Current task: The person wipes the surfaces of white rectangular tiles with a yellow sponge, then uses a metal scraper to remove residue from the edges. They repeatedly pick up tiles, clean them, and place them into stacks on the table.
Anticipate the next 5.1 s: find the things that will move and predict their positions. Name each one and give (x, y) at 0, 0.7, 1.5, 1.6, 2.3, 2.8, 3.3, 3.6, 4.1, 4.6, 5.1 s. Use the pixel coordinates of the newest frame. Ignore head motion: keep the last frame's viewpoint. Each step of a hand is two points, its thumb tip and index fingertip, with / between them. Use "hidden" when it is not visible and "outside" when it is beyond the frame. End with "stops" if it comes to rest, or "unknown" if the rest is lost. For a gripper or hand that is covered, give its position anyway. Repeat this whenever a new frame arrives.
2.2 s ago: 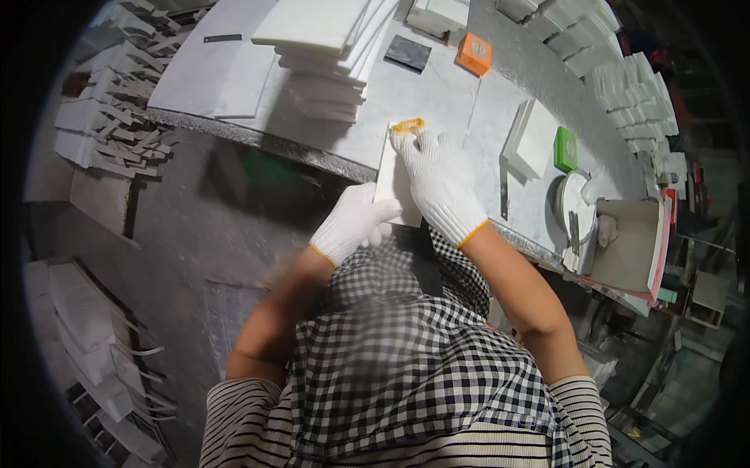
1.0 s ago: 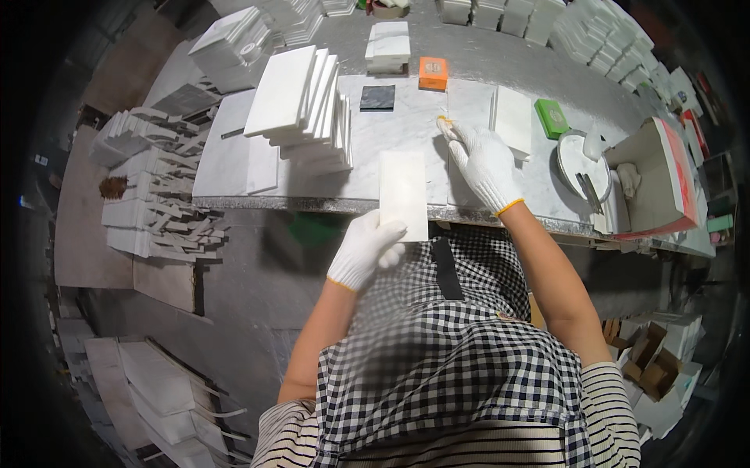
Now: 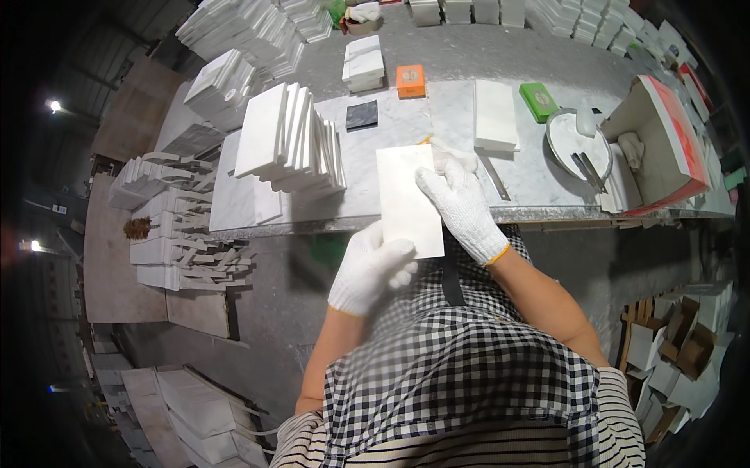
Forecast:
white rectangular tile: (408, 201) (411, 202) (379, 194) (366, 198) (250, 128) (248, 129) (258, 130) stops
left hand: (410, 239)/(411, 232) (418, 240)/(419, 232) (376, 233)/(377, 227) (392, 245)/(392, 240) (235, 148)/(241, 161) (228, 145)/(237, 155) (234, 145)/(225, 149) (363, 169)/(364, 152) (476, 161)/(465, 142) (489, 165)/(477, 141) (463, 154)/(465, 149)
right hand: (420, 182)/(428, 170) (421, 197)/(423, 181) (408, 212)/(415, 154) (380, 238)/(364, 186) (442, 181)/(435, 157) (440, 181)/(430, 155) (453, 179)/(452, 152) (491, 156)/(504, 127) (508, 150)/(524, 133) (513, 138)/(516, 138) (519, 142)/(512, 138)

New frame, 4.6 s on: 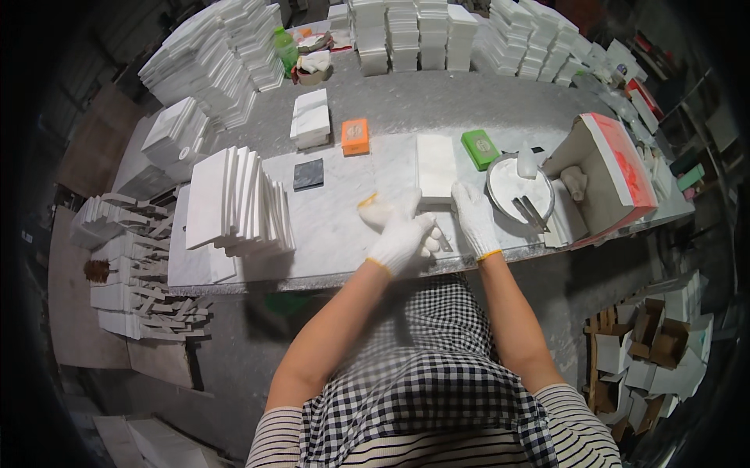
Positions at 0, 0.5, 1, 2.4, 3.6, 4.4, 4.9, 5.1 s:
white rectangular tile: (437, 166) (434, 173) (358, 226) (380, 251) (352, 238) (342, 238) stops
left hand: (431, 219)/(419, 194) (404, 211)/(407, 204) (327, 219)/(345, 206) (365, 280)/(380, 258) (360, 275)/(365, 250) (349, 266)/(358, 248) (355, 269)/(359, 249) (356, 274)/(362, 255)
right hand: (454, 188)/(458, 186) (459, 193)/(453, 189) (406, 246)/(397, 234) (433, 189)/(408, 196) (384, 245)/(377, 241) (389, 247)/(382, 241) (390, 248)/(383, 243) (392, 244)/(387, 238)

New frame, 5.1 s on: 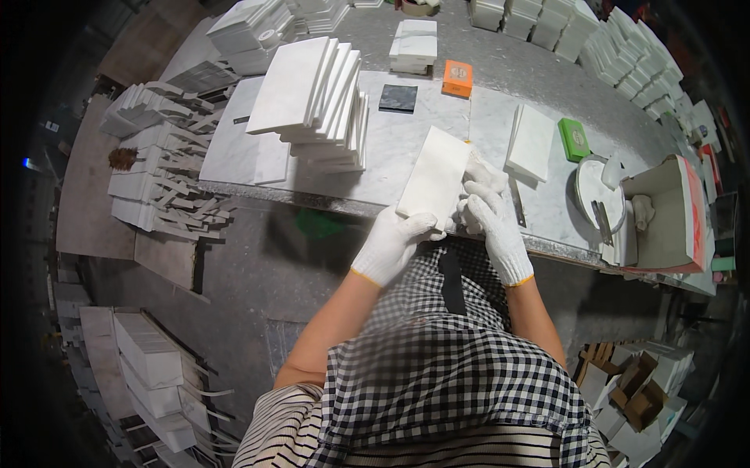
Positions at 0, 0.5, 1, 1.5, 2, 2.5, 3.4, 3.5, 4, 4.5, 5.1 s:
white rectangular tile: (435, 177) (461, 191) (422, 156) (393, 147) (398, 150) stops
white rectangular tile: (532, 143) (532, 143) (532, 143) (532, 143) (532, 143) (538, 146) (463, 185) (463, 188) (462, 191) (462, 190) (517, 197)
left hand: (432, 217)/(439, 199) (421, 203)/(440, 200) (397, 171)/(406, 168) (373, 166)/(379, 172) (388, 185)/(386, 174) (419, 194)/(419, 186) (449, 191)/(455, 180) (449, 193)/(455, 181) (437, 191)/(445, 180) (439, 194)/(444, 183) (474, 189)/(479, 188)
right hand: (473, 199)/(465, 191) (480, 189)/(469, 190) (468, 194)/(455, 188) (519, 172)/(553, 155) (502, 158)/(549, 136) (535, 161)/(547, 155) (488, 194)/(477, 189) (492, 191)/(478, 190) (494, 190)/(477, 196) (492, 192)/(477, 192) (540, 240)/(527, 231)

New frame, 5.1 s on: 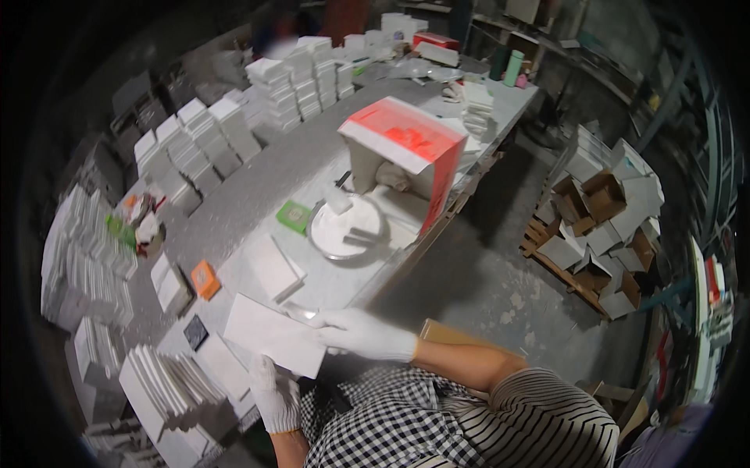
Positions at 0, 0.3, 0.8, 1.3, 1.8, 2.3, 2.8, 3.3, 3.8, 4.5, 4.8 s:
white rectangular tile: (275, 335) (402, 176) (490, 102) (479, 100) hidden hidden hidden hidden hidden hidden hidden
white rectangular tile: (271, 266) (271, 266) (271, 266) (271, 266) (271, 266) (271, 266) (271, 266) (274, 261) (248, 290) (241, 346) (240, 346)
left hand: (261, 355)/(269, 344) (344, 319)/(344, 310) (357, 337)/(357, 334) (360, 350)/(358, 350) (364, 349)/(360, 345) (321, 324)/(328, 320) (283, 297)/(268, 296) (277, 295)/(275, 286) (236, 321)/(259, 308) (217, 359)/(233, 331) (219, 360)/(228, 331)
right hand: (316, 335)/(308, 338) (457, 200)/(439, 200) (507, 111)/(498, 115) (485, 111)/(491, 114) (490, 138)/(485, 142) (466, 290)/(470, 295) (302, 287)/(303, 269) (292, 264)/(293, 268) (283, 295)/(279, 294) (278, 345)/(272, 345) (277, 345)/(272, 346)

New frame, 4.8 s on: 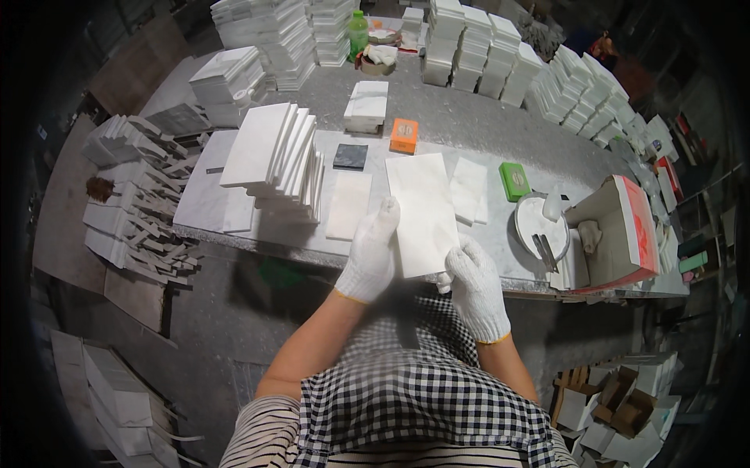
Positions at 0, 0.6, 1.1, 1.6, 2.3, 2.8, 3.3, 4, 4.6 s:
white rectangular tile: (423, 214) (425, 217) (422, 218) (576, 216) (674, 254) (672, 256) hidden hidden (680, 252)
left hand: (391, 201)/(414, 191) (393, 202)/(416, 194) (390, 202)/(414, 194) (433, 210)/(460, 226) (457, 288)/(454, 297) (463, 299)/(463, 307) (487, 301)/(478, 310) (442, 213)/(443, 211) (434, 201)/(440, 204)
right hand: (452, 248)/(438, 242) (456, 250)/(442, 239) (458, 251)/(442, 237) (588, 281)/(588, 256) (679, 271)/(674, 267) (677, 267)/(675, 266) (670, 270)/(677, 264) (538, 254)/(537, 239) (472, 211)/(473, 215)

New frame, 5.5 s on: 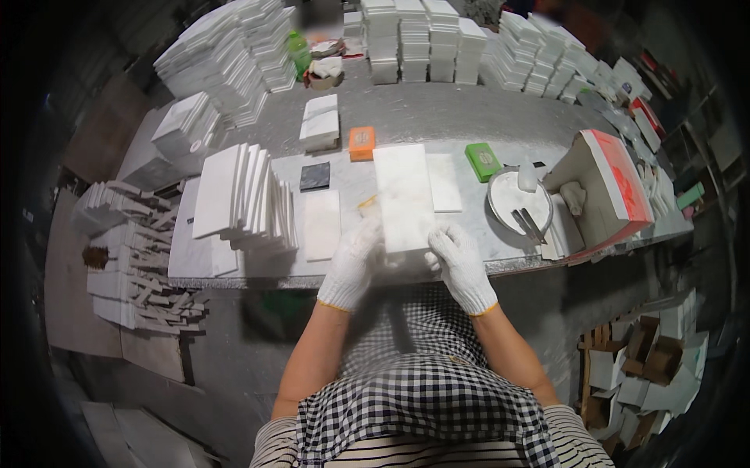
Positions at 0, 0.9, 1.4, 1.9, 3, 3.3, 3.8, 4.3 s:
white rectangular tile: (404, 198) (388, 217) (389, 217) (389, 220) (396, 228) (601, 190) (671, 202) (667, 192)
left hand: (377, 219)/(392, 218) (366, 245)/(379, 228) (364, 245)/(382, 226) (368, 245)/(381, 226) (366, 239)/(383, 230) (453, 270)/(454, 272) (478, 283)/(476, 286) (471, 288)/(467, 289)
right hand: (431, 232)/(426, 233) (423, 253)/(414, 251) (424, 251)/(415, 251) (425, 253)/(414, 248) (441, 264)/(432, 265) (622, 252)/(613, 242) (673, 219)/(667, 219) (670, 201)/(668, 200)

